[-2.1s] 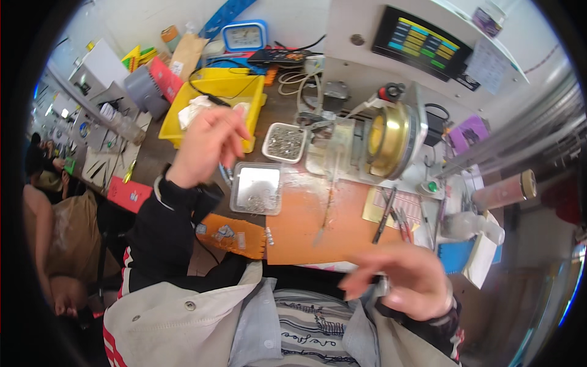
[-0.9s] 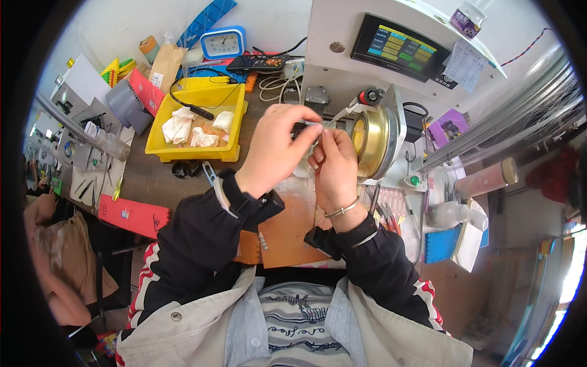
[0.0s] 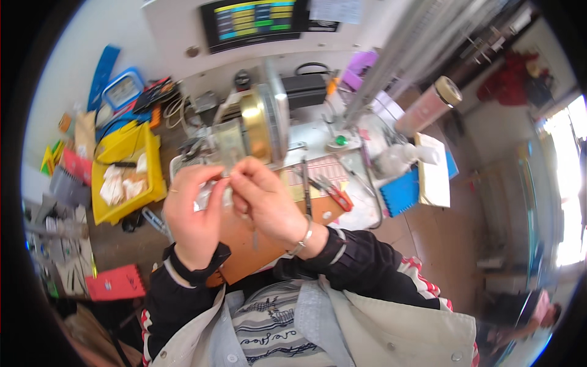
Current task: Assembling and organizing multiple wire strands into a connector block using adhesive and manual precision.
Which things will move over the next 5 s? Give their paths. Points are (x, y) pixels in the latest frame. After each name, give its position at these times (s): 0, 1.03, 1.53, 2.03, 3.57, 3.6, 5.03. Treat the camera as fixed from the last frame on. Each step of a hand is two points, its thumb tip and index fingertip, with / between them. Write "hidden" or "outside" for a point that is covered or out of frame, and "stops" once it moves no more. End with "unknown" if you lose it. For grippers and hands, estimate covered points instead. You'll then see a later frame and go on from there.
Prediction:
small white glue bottle: (425, 154) (439, 147) (358, 184) (316, 186) (315, 186) (315, 186) (479, 166)
small metal hook with clear line: (227, 175) (221, 175) (244, 178) (248, 183) hidden hidden (231, 179)
left hand: (222, 182)/(218, 173) (216, 180)/(212, 176) (235, 185)/(233, 179) (239, 196)/(240, 185) unknown
right hand: (234, 171)/(234, 178) (436, 148)/(436, 146) (385, 193)/(368, 167) (340, 205)/(336, 174) (335, 208)/(337, 179) (335, 209)/(337, 180) (500, 167)/(490, 150)

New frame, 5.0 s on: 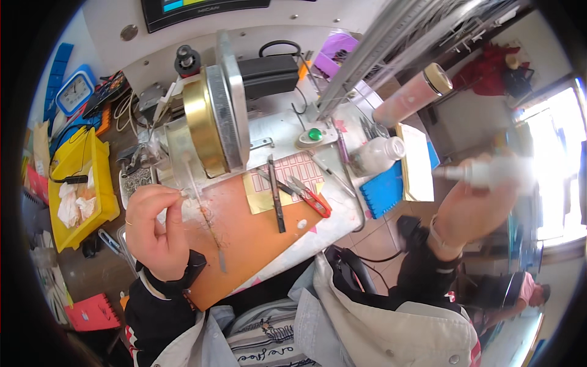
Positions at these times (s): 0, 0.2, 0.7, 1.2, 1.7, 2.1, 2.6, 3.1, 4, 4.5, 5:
small white glue bottle: (491, 172) (455, 134) (421, 139) stops
flat black metal blade: (276, 195) (276, 195) (276, 195) (294, 200) (232, 211) (232, 214) (233, 215) (235, 211) (290, 216) (274, 236) (274, 236)
small metal hook with clear line: (183, 195) (185, 191) (189, 190) (192, 192) (202, 187) (196, 187) (195, 186) (196, 188) (195, 181) (187, 111) hidden
left hand: (178, 199)/(175, 196) (173, 197)/(174, 193) (181, 194)/(177, 191) (186, 196)/(182, 191) (194, 208)/(190, 204) (192, 203)/(185, 201) (192, 203)/(186, 201) (192, 204)/(187, 201) (181, 184)/(181, 181) (176, 120)/(170, 116) (199, 122)/(196, 114)
right hand: (513, 174)/(500, 152) (452, 128)/(447, 125) (433, 198)/(436, 180) (305, 212)/(288, 196) (275, 260)/(262, 245) (265, 249)/(253, 248) (258, 247)/(246, 243) (265, 237)/(252, 240) (311, 224)/(290, 205) (305, 125)/(294, 101) (239, 123)/(235, 109)

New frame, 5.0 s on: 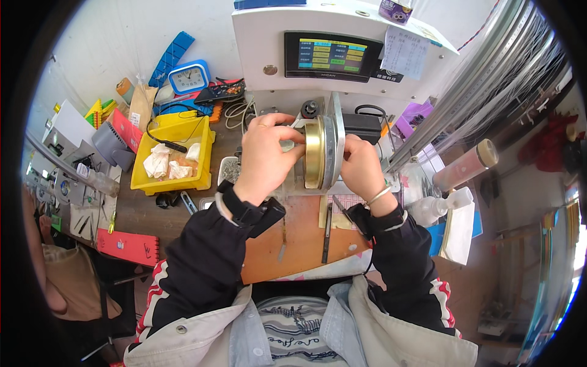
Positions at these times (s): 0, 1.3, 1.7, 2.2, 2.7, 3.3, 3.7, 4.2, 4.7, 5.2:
small metal hook with clear line: hidden (374, 250) (288, 172) (284, 178) (291, 176) (317, 196) (379, 225) (405, 241) (385, 248) (417, 308)
left hand: (300, 147)/(299, 141) (365, 247)/(366, 247) (273, 168)/(274, 170) (271, 176)/(270, 178) (281, 178)/(279, 179) (301, 195)/(302, 197) (358, 221)/(368, 218) (395, 241)/(396, 234) (387, 251)/(390, 248) (403, 309)/(415, 307)
right hand: (327, 156)/(326, 146) (372, 263)/(375, 245) (403, 173)/(419, 148) unknown

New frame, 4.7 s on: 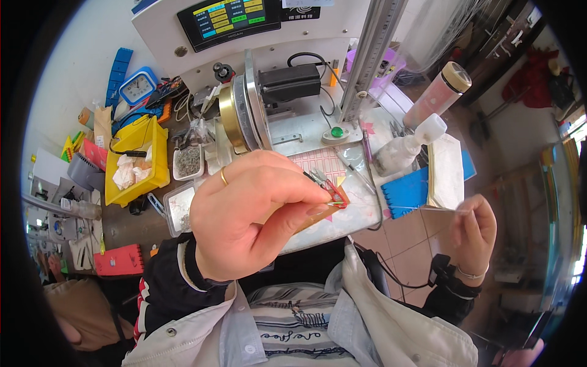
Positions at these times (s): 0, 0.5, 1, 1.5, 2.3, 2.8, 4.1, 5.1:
small metal hook with clear line: (335, 203) (395, 273) (410, 277) (462, 208) (474, 169) hidden hidden hidden
blue foam board with hooks: (413, 190) (413, 190) (413, 190) (413, 190) (419, 187) (423, 185) (414, 176) (451, 198)
white paper notebook: (445, 172) (445, 172) (445, 172) (445, 172) (455, 144) stops
left hand: (313, 201)/(311, 197) (378, 276)/(392, 273) (393, 276)/(410, 274) (386, 233)/(403, 212) unknown
right hand: (467, 211)/(462, 213) (441, 277)/(452, 258) (406, 279)/(410, 275) (463, 210)/(461, 210) (479, 165)/(476, 164) (442, 202)/(439, 202) (453, 168)/(453, 173) (494, 193)/(493, 190)

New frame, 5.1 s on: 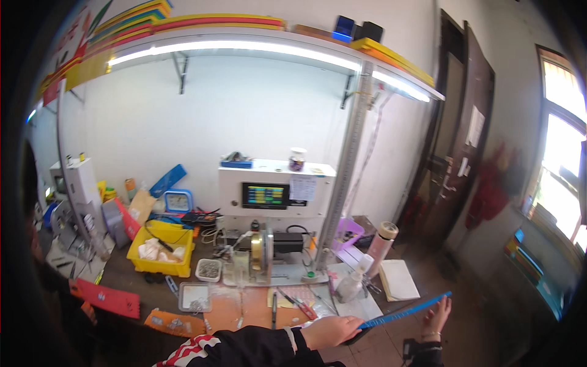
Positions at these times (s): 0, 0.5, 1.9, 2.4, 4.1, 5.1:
blue foam board with hooks: (404, 313) (404, 296) (382, 186) (450, 213) (517, 287) (530, 310)
left hand: (356, 333)/(361, 321) (307, 307)/(322, 289) (217, 196)/(225, 176) (315, 138)/(339, 119) (360, 43)/(360, 40) (388, 15)/(394, 8)
right hand: (445, 297)/(447, 298) (483, 288)/(490, 269) (499, 206)/(497, 184) (505, 259)/(506, 249) (508, 309)/(508, 303) (508, 331)/(507, 329)

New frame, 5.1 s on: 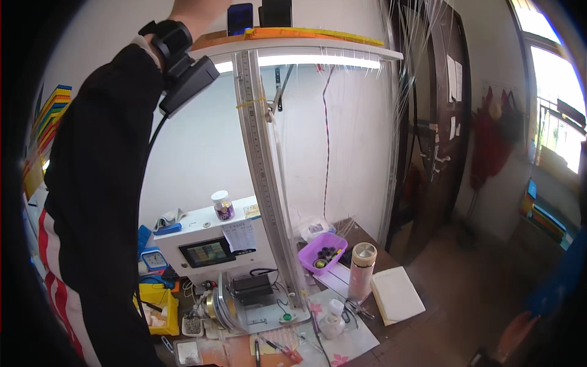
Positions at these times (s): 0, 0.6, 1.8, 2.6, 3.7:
blue foam board with hooks: (555, 289) hidden outside (356, 18) (281, 23)
yellow foam boards with lines: hidden hidden (370, 292) (360, 303) (367, 306)
left hand: outside outside (300, 311)/(312, 301) (299, 313)/(308, 304) (306, 315)/(321, 305)
right hand: (532, 319)/(531, 314) (546, 321)/(547, 313) (480, 7)/(480, 11) (400, 14)/(411, 12) (259, 25)/(257, 21)

